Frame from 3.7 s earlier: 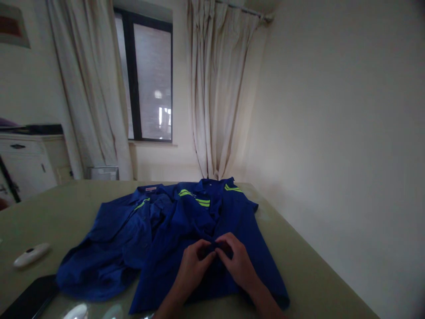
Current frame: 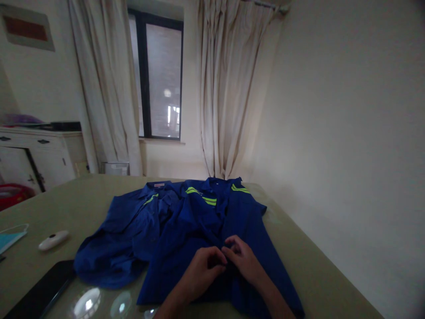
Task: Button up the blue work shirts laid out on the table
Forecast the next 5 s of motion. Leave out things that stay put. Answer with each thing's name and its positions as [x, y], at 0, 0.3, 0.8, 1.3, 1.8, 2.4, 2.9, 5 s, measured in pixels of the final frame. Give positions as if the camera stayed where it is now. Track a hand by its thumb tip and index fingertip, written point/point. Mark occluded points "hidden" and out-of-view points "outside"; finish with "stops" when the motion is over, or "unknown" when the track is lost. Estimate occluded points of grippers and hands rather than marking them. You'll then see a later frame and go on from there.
dark blue work shirt with neon stripes: [220, 229] [220, 230] [220, 231] [220, 231] [220, 231] [220, 231] [220, 231] [222, 242]
left hand: [223, 269]/[226, 265] [226, 289]/[233, 275] [229, 273]/[232, 267] [219, 248]/[221, 244] [212, 257]/[223, 260] [206, 252]/[215, 257] [214, 250]/[214, 253] unknown
right hand: [223, 248]/[225, 246] [231, 255]/[229, 244] [232, 241]/[229, 237] [225, 260]/[221, 240] [230, 247]/[227, 247] [226, 248]/[224, 248] [224, 259]/[223, 254] [259, 278]/[260, 265]

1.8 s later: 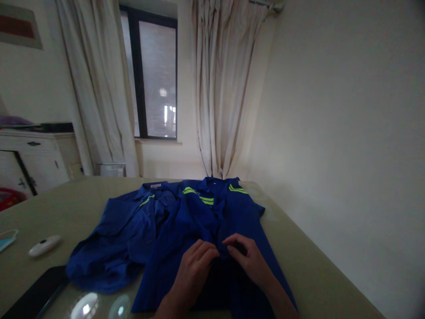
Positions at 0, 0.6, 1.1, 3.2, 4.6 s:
dark blue work shirt with neon stripes: [217, 229] [217, 229] [217, 230] [219, 240] [216, 234]
left hand: [209, 256]/[220, 258] [203, 251]/[212, 255] [211, 249]/[211, 252] unknown
right hand: [227, 245]/[224, 245] [223, 247]/[221, 246] [221, 257]/[220, 252] [256, 275]/[257, 262] [227, 248]/[228, 243]

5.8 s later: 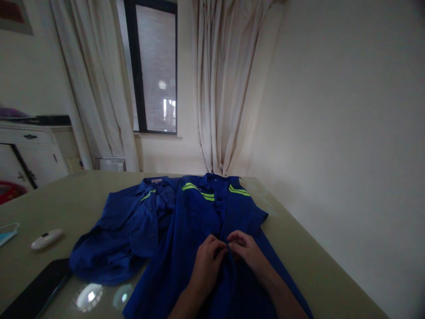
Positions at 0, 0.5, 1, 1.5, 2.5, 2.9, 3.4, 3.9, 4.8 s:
left hand: [225, 249]/[229, 252] [230, 250]/[226, 249] [219, 244]/[219, 240] [224, 254]/[223, 241] [226, 245]/[223, 240] [228, 243]/[228, 233] [223, 250]/[227, 245] [224, 250]/[231, 252] [223, 248]/[229, 244]
right hand: [226, 244]/[228, 241] [227, 244]/[229, 241] [236, 247]/[230, 247] [238, 246]/[229, 251] [238, 245]/[229, 251] [228, 240]/[232, 246] [236, 239]/[238, 249] [230, 243]/[232, 250] [232, 246]/[234, 253]

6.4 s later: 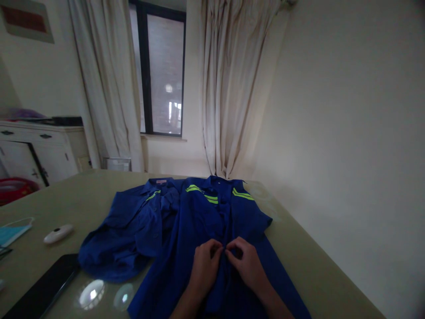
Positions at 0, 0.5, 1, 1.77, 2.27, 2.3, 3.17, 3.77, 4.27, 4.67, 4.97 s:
dark blue work shirt with neon stripes: [221, 230] [221, 229] [221, 230] [216, 238] [219, 248] [219, 248] [230, 244] stops
left hand: [221, 246]/[226, 250] [222, 244]/[223, 248] [220, 250]/[227, 250] [148, 265]/[145, 273] unknown

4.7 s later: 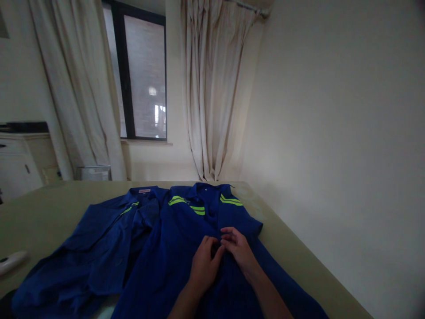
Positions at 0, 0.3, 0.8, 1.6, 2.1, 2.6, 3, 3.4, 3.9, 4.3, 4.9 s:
left hand: [223, 244]/[222, 247] [223, 249]/[223, 248] [222, 251]/[222, 248] [215, 250]/[218, 252] [213, 251]/[221, 250] [213, 251]/[216, 250] [215, 248]/[215, 247] [213, 246]/[217, 248] [215, 244]/[217, 247] [213, 249]/[217, 248] [215, 243]/[220, 244]
right hand: [221, 241]/[221, 230] [220, 242]/[221, 235] [222, 246]/[220, 237] [232, 246]/[225, 246] [218, 250]/[223, 252] [225, 246]/[224, 248] [224, 237]/[224, 245] [222, 239]/[221, 242] [225, 252]/[219, 241] [228, 249]/[220, 241] [227, 250]/[219, 240]

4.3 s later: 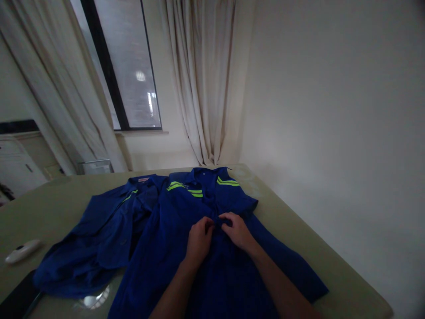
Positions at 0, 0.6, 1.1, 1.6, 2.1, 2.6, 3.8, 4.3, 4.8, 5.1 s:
left hand: [211, 226]/[214, 225] [213, 221]/[217, 222] [211, 221]/[215, 221] [212, 220]/[216, 220] [215, 220]/[217, 219] [213, 222]/[217, 219] [213, 220]/[216, 221] [213, 223]/[216, 223] [213, 223]/[219, 220] [207, 221]/[212, 216]
right hand: [224, 226]/[217, 219] [224, 226]/[216, 218] [224, 227]/[216, 220] [220, 218]/[217, 220] [216, 222]/[216, 223] [216, 219]/[218, 223] [217, 221]/[217, 225] [218, 218]/[218, 222] [218, 218]/[219, 224] [235, 207]/[234, 204]

